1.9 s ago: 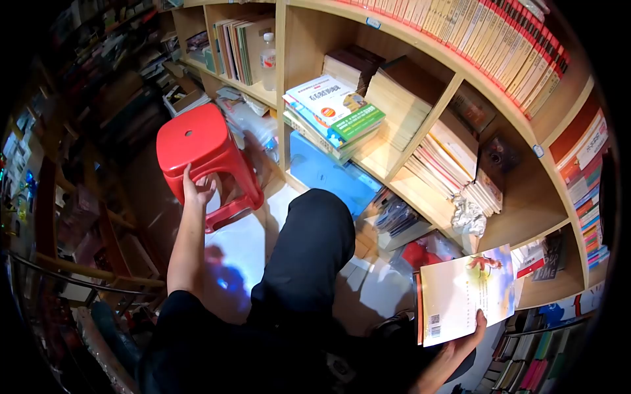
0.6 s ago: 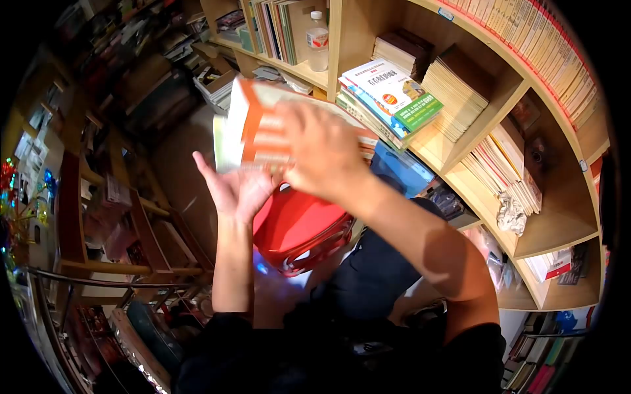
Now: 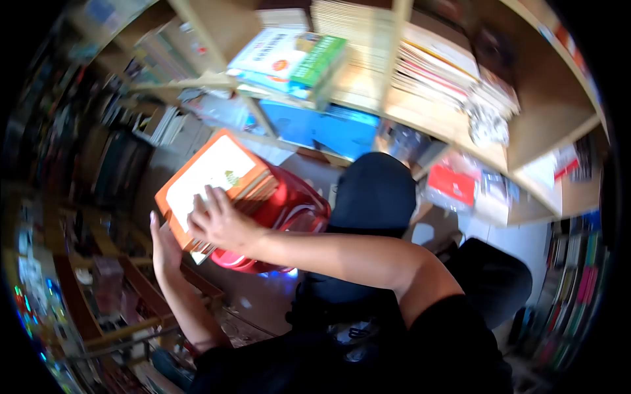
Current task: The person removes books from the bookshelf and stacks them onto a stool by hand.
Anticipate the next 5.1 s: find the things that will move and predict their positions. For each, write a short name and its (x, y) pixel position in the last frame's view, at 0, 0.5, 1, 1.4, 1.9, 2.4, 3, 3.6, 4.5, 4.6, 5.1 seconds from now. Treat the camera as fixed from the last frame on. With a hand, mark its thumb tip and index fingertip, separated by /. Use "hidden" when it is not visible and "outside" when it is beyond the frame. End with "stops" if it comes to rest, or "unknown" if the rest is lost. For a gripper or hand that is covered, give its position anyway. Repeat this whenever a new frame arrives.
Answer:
stack of thin orange-bordered books: (217, 192) (204, 198) (202, 202) (198, 207) (193, 199) (215, 194) stops
white paper strip: hidden hidden (376, 204) (384, 214) (398, 232) (468, 73) hidden hidden hidden hidden hidden
left hand: (148, 214)/(181, 207) (169, 211)/(178, 220) (170, 222)/(158, 229) (166, 230)/(155, 231) (154, 228)/(143, 218) (285, 138)/(271, 104) (418, 0)/outside outside stops
right hand: (204, 229)/(192, 213) (393, 182)/(397, 183) (398, 203)/(402, 207) (399, 204)/(404, 210) (419, 237)/(420, 235) (487, 99)/(491, 102) unknown

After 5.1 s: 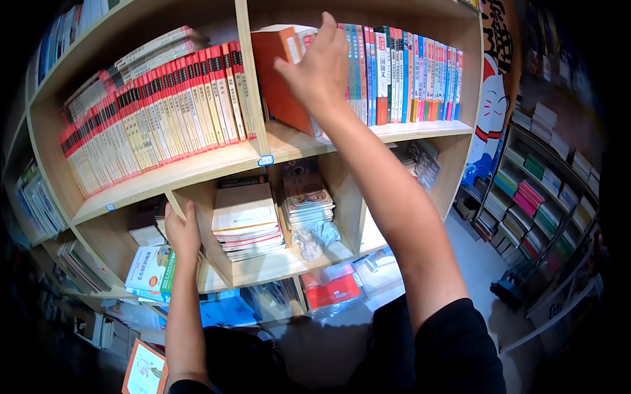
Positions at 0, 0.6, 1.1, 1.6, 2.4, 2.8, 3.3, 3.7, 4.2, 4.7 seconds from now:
bunch of thick orange and red-white books: (294, 79) (302, 60) (275, 155) (195, 322) (113, 376) (122, 377) (127, 375) (126, 373) (126, 373) (130, 371)
left hand: (189, 203)/(187, 202) (189, 204)/(187, 202) (235, 263)/(223, 228) (185, 330)/(210, 303) (103, 390)/(111, 378) outside outside/(120, 393) outside/(121, 389) outside (192, 353)/(188, 372)
right hand: (283, 60)/(330, 15) (287, 93)/(358, 59) (315, 189)/(383, 159) (192, 352)/(175, 349) (120, 393)/(106, 383) outside/(116, 392) (127, 337)/(133, 348) (128, 338)/(132, 347) (132, 333)/(132, 335) (237, 347)/(245, 340)

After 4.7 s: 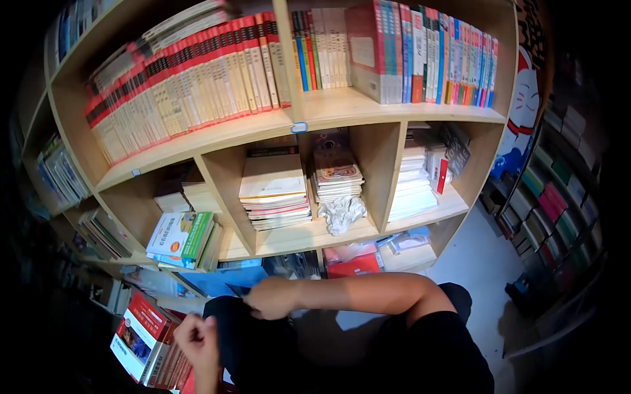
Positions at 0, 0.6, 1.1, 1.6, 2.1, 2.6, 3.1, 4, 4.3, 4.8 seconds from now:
bunch of blue picture books with rabbit cover: (385, 54) (397, 69) (390, 73) (390, 72) (390, 73) (389, 71) (388, 68) (371, 56) (369, 56) (375, 56)
left hand: (207, 320)/(200, 339) (426, 30)/(418, 8) (419, 24)/(401, 6) (416, 20)/(394, 4) (425, 36)/(404, 9) (421, 33)/(401, 9) (414, 26)/(398, 11) (386, 30)/outside (392, 43)/(328, 2) (389, 43)/outside
right hand: (253, 316)/(261, 310) (328, 283)/(320, 261) (371, 206)/(362, 192) (374, 185)/(369, 176) (386, 172)/(382, 167) (388, 175)/(385, 169) (418, 134)/(417, 136) (417, 119)/(420, 123) (420, 119)/(424, 122) (404, 119)/(421, 100)

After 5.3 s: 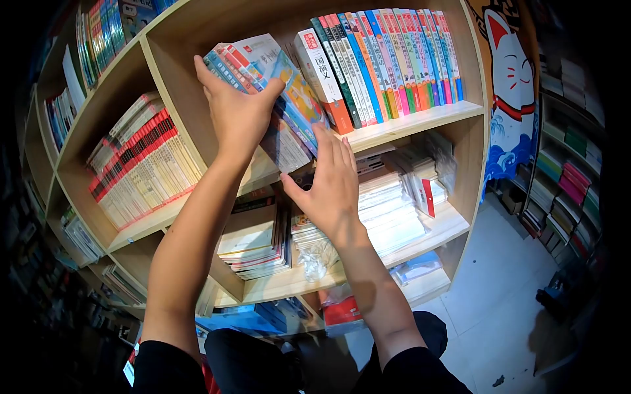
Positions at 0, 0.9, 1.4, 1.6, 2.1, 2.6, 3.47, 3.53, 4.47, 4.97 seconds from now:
bunch of blue picture books with rabbit cover: (274, 100) (268, 102) (268, 97) (265, 100) (223, 127) (103, 323) (130, 349) (129, 349) (136, 355) (135, 355)
left hand: (277, 80)/(198, 63) (278, 91)/(192, 72) (291, 96)/(202, 78) (291, 94)/(205, 81) (192, 151)/(126, 123) (78, 343)/(84, 333) (114, 353)/(121, 362) (113, 353)/(117, 357) unknown
right hand: (289, 174)/(318, 123) (310, 100)/(306, 77) (310, 104)/(306, 76) (310, 105)/(306, 77) (317, 112)/(311, 85) (303, 119)/(298, 81) (317, 107)/(311, 82) (318, 108)/(312, 82) unknown

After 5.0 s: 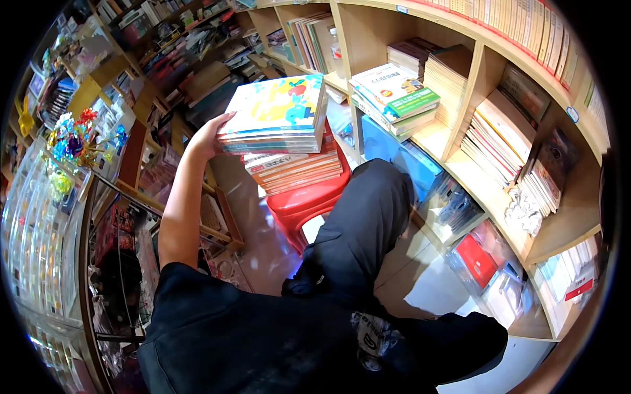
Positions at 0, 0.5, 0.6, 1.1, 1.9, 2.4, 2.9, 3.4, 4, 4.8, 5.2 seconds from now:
bunch of blue picture books with rabbit cover: (274, 113) (266, 112) (265, 110) (264, 110) (275, 110) (278, 108) (306, 92) stops
left hand: (233, 111)/(242, 119) (223, 105)/(235, 112) (222, 105)/(235, 111) (221, 109)/(232, 111) (230, 115)/(240, 120) (243, 113)/(232, 122) (257, 90)/(246, 65) (564, 109)/(573, 162) (566, 92)/(571, 116) stops

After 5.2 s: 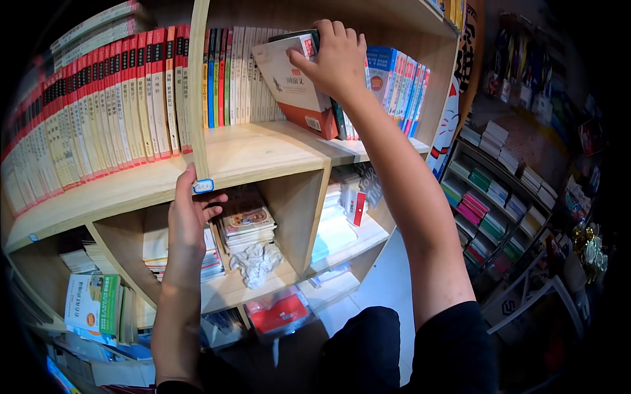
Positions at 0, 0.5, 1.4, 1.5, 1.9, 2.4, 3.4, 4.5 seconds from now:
bunch of white-orange and dark green novels: (306, 87) (307, 85) (323, 86) (325, 85) (332, 84) (336, 89) (317, 84) hidden
bunch of teal, blue and orange-spined books: (359, 117) (357, 118) (351, 84) (353, 89) (360, 91) (363, 97) (355, 89) (339, 93)
left hand: (187, 164)/(209, 168) (227, 187)/(255, 223) (354, 83)/(289, 64) (354, 84)/(285, 58) (368, 85)/(306, 40) (369, 89)/(319, 36) (339, 79)/(290, 31) unknown
right hand: (293, 56)/(317, 29) (294, 56)/(329, 23) (354, 98)/(372, 69) (365, 97)/(378, 72) (368, 96)/(391, 76) (366, 98)/(380, 78) (354, 106)/(362, 79) (350, 108)/(356, 80)

